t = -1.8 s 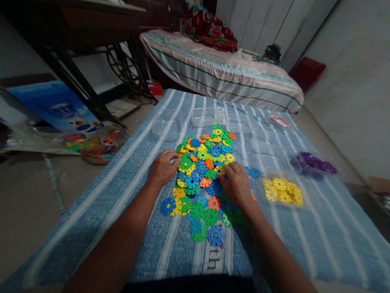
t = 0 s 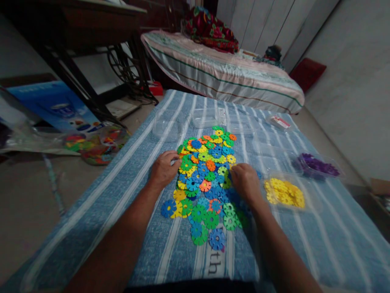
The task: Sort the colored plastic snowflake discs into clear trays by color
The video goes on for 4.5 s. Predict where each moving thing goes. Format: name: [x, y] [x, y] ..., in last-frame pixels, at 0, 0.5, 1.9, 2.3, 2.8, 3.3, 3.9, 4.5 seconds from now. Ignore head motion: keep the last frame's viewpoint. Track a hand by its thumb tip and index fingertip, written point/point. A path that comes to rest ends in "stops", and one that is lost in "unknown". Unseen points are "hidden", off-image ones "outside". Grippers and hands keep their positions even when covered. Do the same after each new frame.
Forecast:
right hand: [232, 172]/[230, 177] [231, 169]/[229, 169] [237, 170]/[239, 171] [240, 168]/[240, 174] [268, 177]/[267, 175] [188, 205]/[185, 197] [214, 199]/[210, 196] [196, 213]/[190, 212]

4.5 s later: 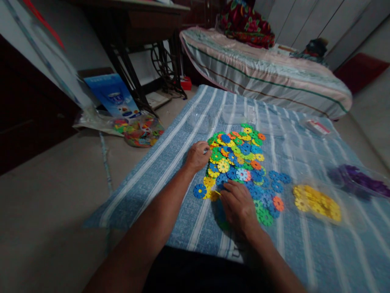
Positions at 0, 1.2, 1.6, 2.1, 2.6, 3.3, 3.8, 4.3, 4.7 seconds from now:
yellow snowflake disc: hidden [203, 191] [203, 191] [203, 191] [204, 194] [204, 190] [219, 192] hidden hidden
right hand: [223, 197]/[217, 195] [211, 198]/[209, 194] [240, 191]/[238, 192] [269, 187]/[265, 186] [203, 197]/[202, 190] [202, 193]/[203, 194] [228, 194]/[223, 197] [293, 185]/[292, 186] [213, 179]/[207, 176]

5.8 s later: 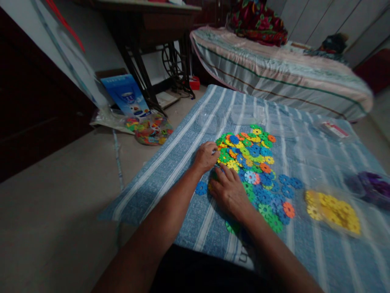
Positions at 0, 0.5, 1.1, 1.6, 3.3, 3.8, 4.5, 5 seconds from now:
yellow snowflake disc: hidden [223, 189] [223, 189] [223, 189] [223, 189] [223, 189] [220, 189] [231, 192]
right hand: [211, 187]/[211, 182] [240, 205]/[238, 199] [273, 190]/[273, 187] [233, 185]/[229, 183] unknown

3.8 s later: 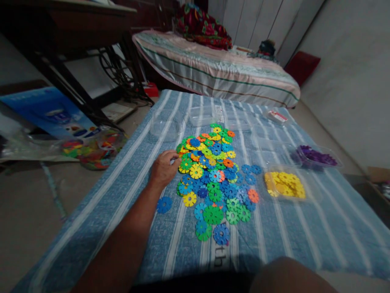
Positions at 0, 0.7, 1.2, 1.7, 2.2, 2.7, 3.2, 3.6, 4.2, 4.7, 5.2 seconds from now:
yellow snowflake disc: [196, 171] [196, 171] [196, 171] [196, 171] [195, 172] [204, 174] hidden hidden hidden hidden hidden
yellow snowflake disc: hidden hidden hidden hidden hidden hidden hidden hidden [188, 183] [190, 183] [208, 186]

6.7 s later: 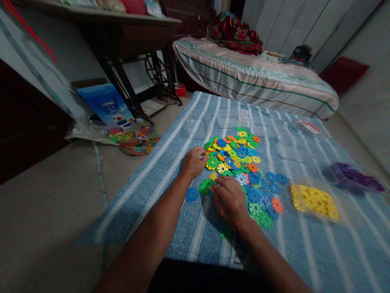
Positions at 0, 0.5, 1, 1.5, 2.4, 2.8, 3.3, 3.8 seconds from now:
yellow snowflake disc: [213, 177] [213, 177] [214, 177] [214, 178] [280, 181] hidden hidden hidden
right hand: [214, 191]/[208, 191] [315, 188]/[315, 189] [215, 178]/[211, 177] [216, 179]/[212, 175] [285, 182]/[284, 183] [265, 184]/[262, 181] [222, 172]/[222, 174] [220, 171]/[221, 172]

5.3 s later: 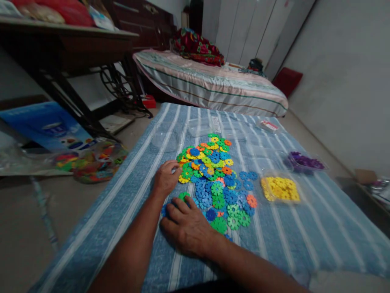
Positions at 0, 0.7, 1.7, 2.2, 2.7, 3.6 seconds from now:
right hand: [164, 232]/[163, 223] [200, 223]/[202, 204] [231, 194]/[232, 191] [275, 160]/[272, 159] [246, 207]/[240, 202] [253, 199]/[246, 199]

